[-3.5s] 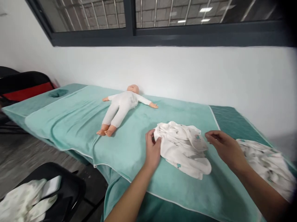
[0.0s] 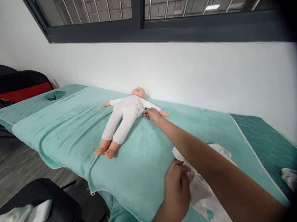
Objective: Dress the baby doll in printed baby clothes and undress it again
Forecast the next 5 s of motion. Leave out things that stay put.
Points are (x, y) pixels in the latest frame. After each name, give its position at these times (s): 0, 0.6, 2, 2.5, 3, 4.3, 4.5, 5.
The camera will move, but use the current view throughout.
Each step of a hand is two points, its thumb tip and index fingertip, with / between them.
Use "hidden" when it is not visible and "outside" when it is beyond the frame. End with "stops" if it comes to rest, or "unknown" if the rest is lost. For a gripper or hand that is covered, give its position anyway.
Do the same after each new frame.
white printed baby shirt: (204, 188) (215, 159) (214, 160) (215, 161) (214, 187) (249, 177) (261, 177) (267, 173)
left hand: (182, 172)/(192, 175) (184, 170)/(192, 174) (184, 171)/(192, 174) (184, 173)/(191, 179) (186, 168)/(188, 164) (258, 146)/(243, 138) (246, 149)/(232, 137) (208, 142)/(192, 141)
right hand: (145, 111)/(145, 112) (140, 116)/(142, 117) (142, 115)/(143, 116) (136, 107)/(138, 113) (153, 119)/(155, 121) (268, 180)/(252, 159) (292, 154)/(269, 150) outside

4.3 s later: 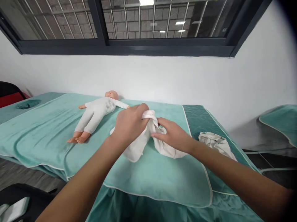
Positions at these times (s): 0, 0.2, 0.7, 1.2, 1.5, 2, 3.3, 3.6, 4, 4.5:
white printed baby shirt: (151, 133) (152, 130) (157, 128) (152, 135) (152, 138) (152, 133) stops
left hand: (144, 114)/(144, 112) (135, 115)/(135, 112) (121, 115)/(120, 118) (132, 118)/(130, 114) (140, 123)/(141, 122) (145, 116)/(143, 112) stops
right hand: (156, 131)/(154, 124) (164, 117)/(161, 118) (196, 114)/(191, 113) (164, 119)/(161, 116) (153, 123)/(153, 120) (152, 119)/(156, 113) (152, 119)/(156, 113) (152, 119)/(156, 114) (153, 119)/(154, 115) (154, 118)/(153, 115)

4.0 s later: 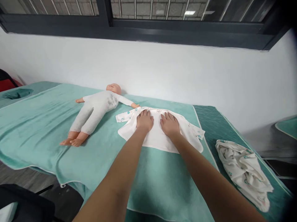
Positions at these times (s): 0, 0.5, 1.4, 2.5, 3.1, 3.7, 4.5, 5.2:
baby doll with white cloth body: (102, 102) (102, 102) (98, 104) (158, 117) (156, 119) (157, 121) (165, 125) (164, 120)
white printed baby shirt: (157, 131) (157, 131) (157, 131) (157, 131) (157, 131) (142, 133) (141, 130) (142, 129)
left hand: (152, 116)/(150, 112) (152, 115)/(150, 111) (84, 104)/(90, 108) (147, 121)/(152, 121) (139, 124)/(142, 123) (138, 113)/(137, 114) (129, 110)/(131, 112) (141, 113)/(139, 110)

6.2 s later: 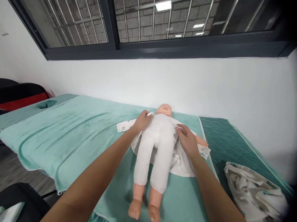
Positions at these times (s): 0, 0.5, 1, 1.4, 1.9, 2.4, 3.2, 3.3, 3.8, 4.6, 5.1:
baby doll with white cloth body: (161, 128) (157, 130) (157, 129) (157, 131) (157, 123) (155, 122) (153, 124) (152, 124) (156, 130) (153, 132) (153, 132)
white printed baby shirt: (142, 133) (145, 133) (147, 136) (144, 132) (169, 154) (176, 152) (183, 142) (183, 143) (173, 136) (160, 133) (147, 134)
left hand: (152, 115)/(150, 117) (160, 120)/(159, 120) (153, 121)/(155, 117) (167, 117)/(168, 116) (179, 134)/(185, 133) (176, 126)/(181, 123) (174, 128)/(175, 127) (175, 129)/(176, 128) (176, 117)/(174, 119) (147, 120)/(150, 118) (132, 155)/(133, 142)
right hand: (177, 128)/(176, 126) (170, 132)/(169, 126) (170, 133)/(169, 126) (171, 134)/(169, 126) (172, 141)/(164, 132) (184, 138)/(191, 141) (210, 124)/(199, 126) (210, 123)/(198, 123) (173, 134)/(171, 122) (178, 136)/(171, 130) (170, 146)/(170, 136)

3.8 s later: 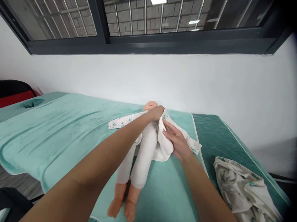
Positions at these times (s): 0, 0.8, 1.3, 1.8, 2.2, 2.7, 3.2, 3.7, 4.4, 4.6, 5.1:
white printed baby shirt: (163, 134) (150, 132) (138, 133) (138, 133) (141, 133) (141, 133) (141, 133) (143, 133) (162, 145) (163, 146) (162, 142)
left hand: (168, 114)/(166, 117) (139, 118)/(142, 116) (123, 154)/(124, 141) (121, 152)/(123, 152) (120, 154)/(121, 152) (116, 155)/(121, 144) (118, 154)/(121, 148) (128, 143)/(131, 140) (108, 138)/(111, 139) (108, 138)/(108, 138) (120, 145)/(122, 143)
right hand: (163, 132)/(162, 120) (168, 134)/(161, 128) (160, 144)/(161, 133) (162, 159)/(158, 149) (155, 129)/(157, 122) (146, 148)/(148, 132) (159, 178)/(164, 163) (161, 175)/(165, 163) (187, 160)/(186, 160) (190, 163)/(185, 166) (167, 156)/(167, 148)

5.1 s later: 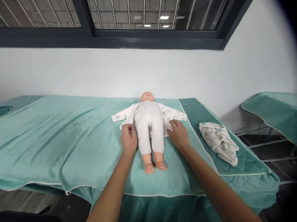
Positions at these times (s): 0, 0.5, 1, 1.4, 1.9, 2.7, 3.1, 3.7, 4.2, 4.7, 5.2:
baby doll with white cloth body: (148, 115) (148, 115) (148, 115) (148, 115) (148, 113) (149, 107) stops
white printed baby shirt: (166, 117) (169, 118) (169, 119) (168, 118) (163, 110) (163, 106) (163, 109) (165, 112) stops
left hand: (132, 129)/(133, 126) (133, 128)/(135, 127) (137, 135)/(138, 132) (134, 125)/(131, 122) (139, 114)/(138, 113) (139, 109)/(137, 107) (137, 116)/(138, 113) (128, 121)/(130, 117) (137, 127)/(140, 126) (138, 127)/(139, 128) (135, 129)/(137, 126)
right hand: (169, 129)/(168, 124) (184, 121)/(183, 120) (210, 134)/(208, 130) (173, 127)/(174, 121) (161, 114)/(161, 113) (162, 108)/(161, 108) (162, 115)/(163, 114) (168, 119)/(168, 115) (165, 123)/(162, 123) (164, 126)/(162, 127) (213, 135)/(215, 128)

